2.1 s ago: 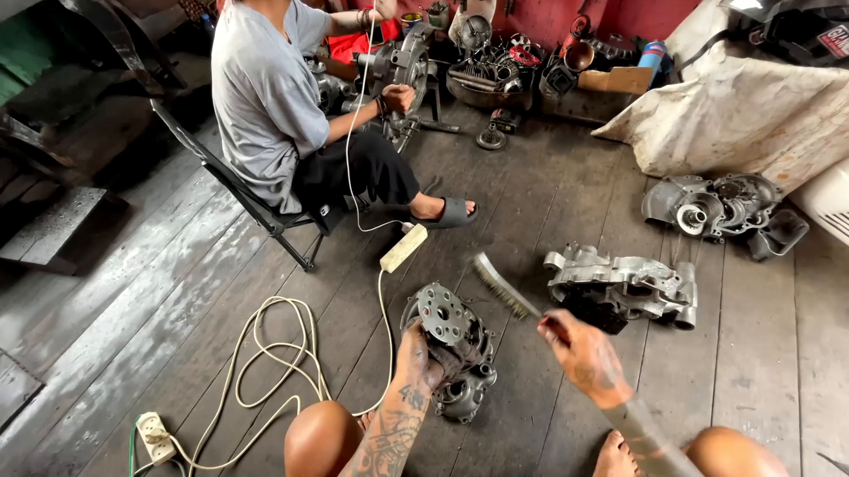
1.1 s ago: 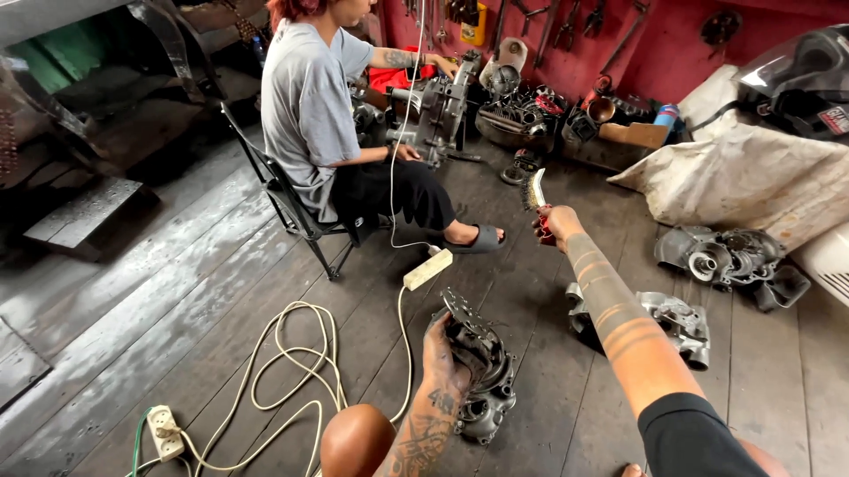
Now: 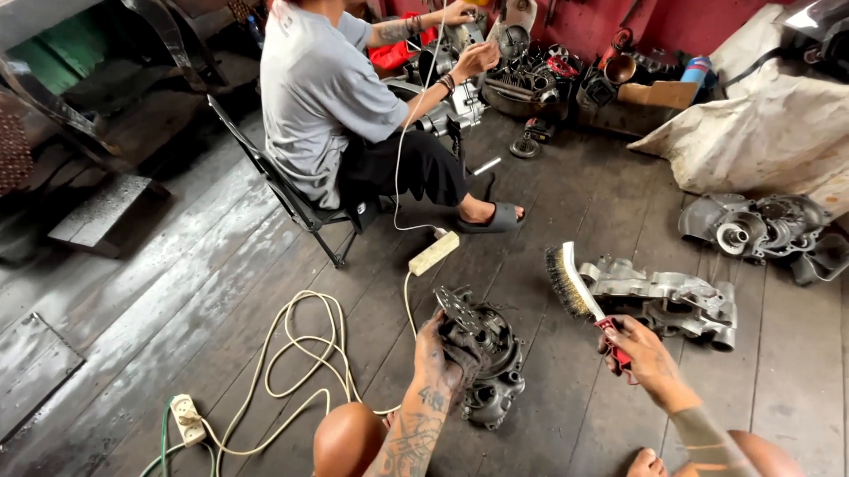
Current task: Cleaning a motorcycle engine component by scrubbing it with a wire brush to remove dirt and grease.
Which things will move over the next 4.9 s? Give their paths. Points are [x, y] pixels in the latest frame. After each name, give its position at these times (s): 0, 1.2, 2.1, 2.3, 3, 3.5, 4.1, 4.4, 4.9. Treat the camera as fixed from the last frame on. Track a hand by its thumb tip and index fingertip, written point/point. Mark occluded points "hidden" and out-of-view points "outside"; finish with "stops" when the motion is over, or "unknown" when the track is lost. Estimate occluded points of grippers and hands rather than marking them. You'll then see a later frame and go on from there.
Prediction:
wire brush with red handle: [592, 306] [580, 314] [539, 336] stops
round metal plate with holes: [458, 311] [466, 311] [478, 313] [476, 312] [470, 310] stops
left hand: [446, 318]/[452, 316] [453, 306]/[460, 313] [467, 321]/[483, 316] [466, 317]/[479, 310] [460, 314]/[474, 309] [459, 314]/[471, 310] [459, 313]/[472, 305] [461, 315]/[474, 307] [459, 312]/[468, 309]
right hand: [609, 331]/[597, 333] [591, 340]/[583, 334] [560, 370]/[557, 353] stops

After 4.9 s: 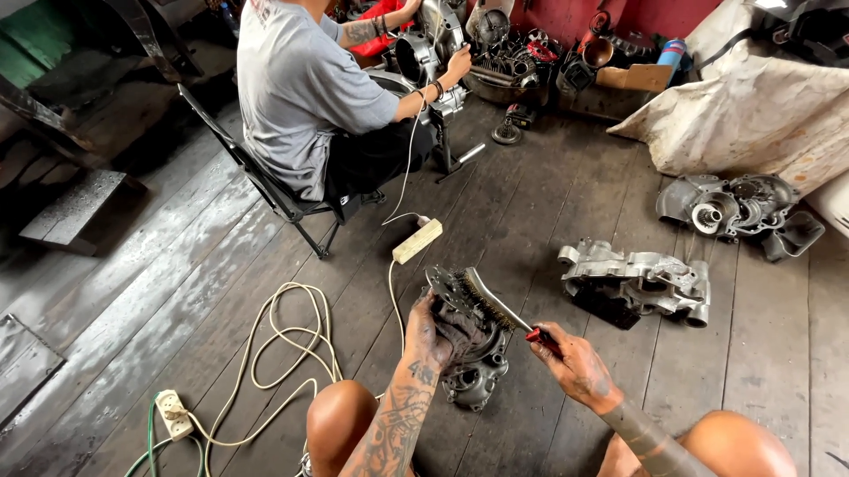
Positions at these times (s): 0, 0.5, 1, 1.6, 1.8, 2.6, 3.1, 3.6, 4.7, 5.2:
wire brush with red handle: [515, 315] [508, 318] [510, 317] [514, 314] [527, 302] [493, 336] [493, 338] [490, 338] [494, 338] [498, 325]
round metal plate with holes: [448, 290] [446, 291] [449, 291] [448, 288] [459, 292] [466, 309] [464, 302] stops
left hand: [438, 295]/[446, 291] [432, 297]/[446, 289] [435, 295]/[446, 288] [438, 295]/[447, 295] [447, 298]/[462, 291] [461, 312]/[475, 310] [451, 315]/[468, 313] [442, 303]/[466, 301] [448, 311]/[466, 307] [457, 310]/[470, 301]
right hand: [533, 348]/[533, 333] [530, 351]/[531, 330] [532, 350]/[533, 331] [534, 346]/[531, 330] [545, 336]/[545, 321] [521, 362]/[524, 350] [519, 357]/[522, 347] [522, 362]/[526, 350] [524, 360]/[524, 344] [533, 355]/[532, 341]

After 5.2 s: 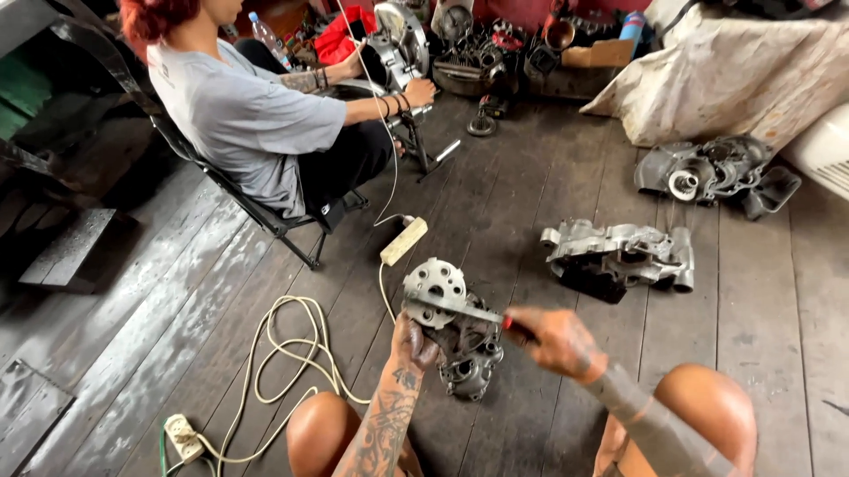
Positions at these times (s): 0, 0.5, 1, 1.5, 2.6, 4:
wire brush with red handle: [475, 313] [487, 291] [479, 302] [482, 309] [475, 316] [488, 311]
right hand: [511, 338]/[509, 324] [517, 321]/[518, 302] [512, 330]/[512, 316] [510, 334]/[511, 324] [507, 334]/[503, 319] [520, 335]/[518, 324]

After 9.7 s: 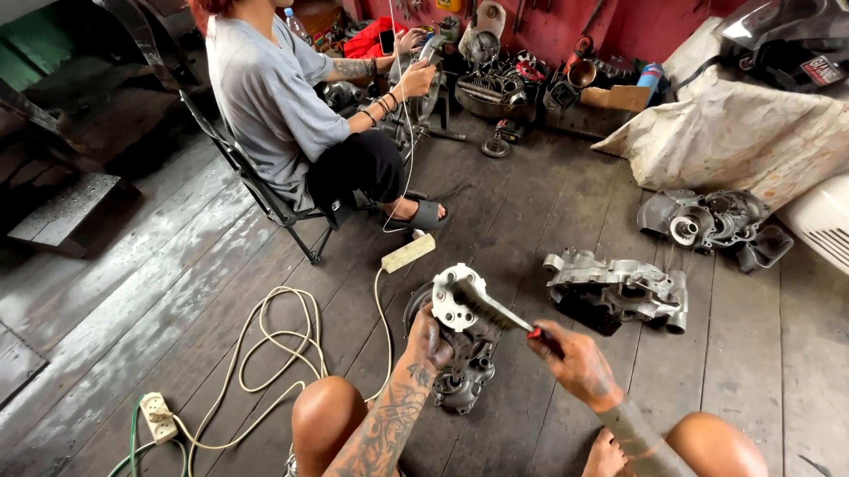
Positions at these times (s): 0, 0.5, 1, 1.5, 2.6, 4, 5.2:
wire brush with red handle: [509, 314] [512, 318] [522, 302] [515, 308] [506, 319] [518, 309] [515, 321]
right hand: [532, 346]/[533, 331] [535, 350]/[536, 334] [543, 332]/[545, 316] [537, 341]/[538, 323] [533, 347]/[529, 338] [545, 337]/[548, 328] [542, 350]/[541, 347]

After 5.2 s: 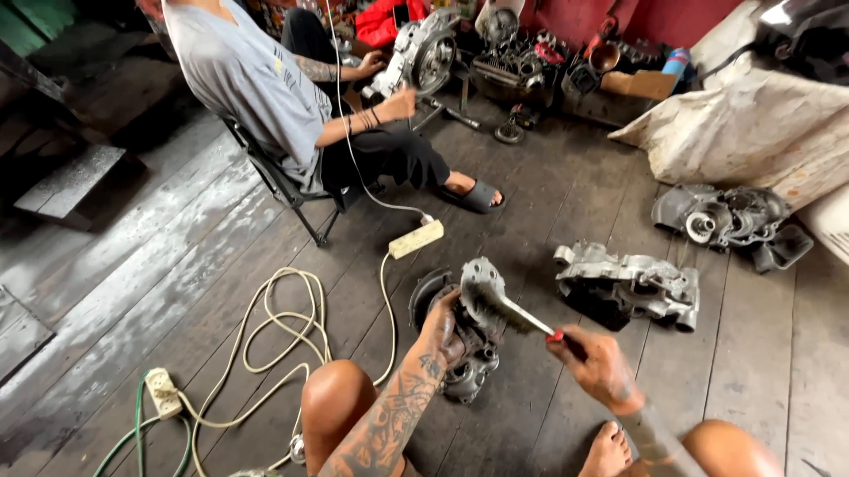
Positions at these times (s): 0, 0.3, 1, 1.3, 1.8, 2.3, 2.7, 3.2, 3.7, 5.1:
wire brush with red handle: [525, 317] [526, 314] [539, 300] [542, 297] [534, 306] [520, 320] [531, 306] [521, 322] [524, 304] [525, 308]
left hand: [465, 288]/[484, 292] [467, 288]/[493, 299] [466, 293]/[499, 309] [468, 292]/[495, 301] [469, 292]/[491, 297] [468, 293]/[482, 297] [469, 291]/[497, 304] [473, 293]/[489, 293] [460, 290]/[484, 294] [470, 291]/[483, 297]
right hand: [551, 347]/[550, 344] [549, 343]/[551, 342] [557, 330]/[561, 326] [557, 330]/[566, 319] [553, 337]/[555, 334] [545, 352]/[548, 352] [550, 337]/[555, 338] [540, 350]/[552, 355] [542, 337]/[552, 340] [543, 341]/[550, 347]

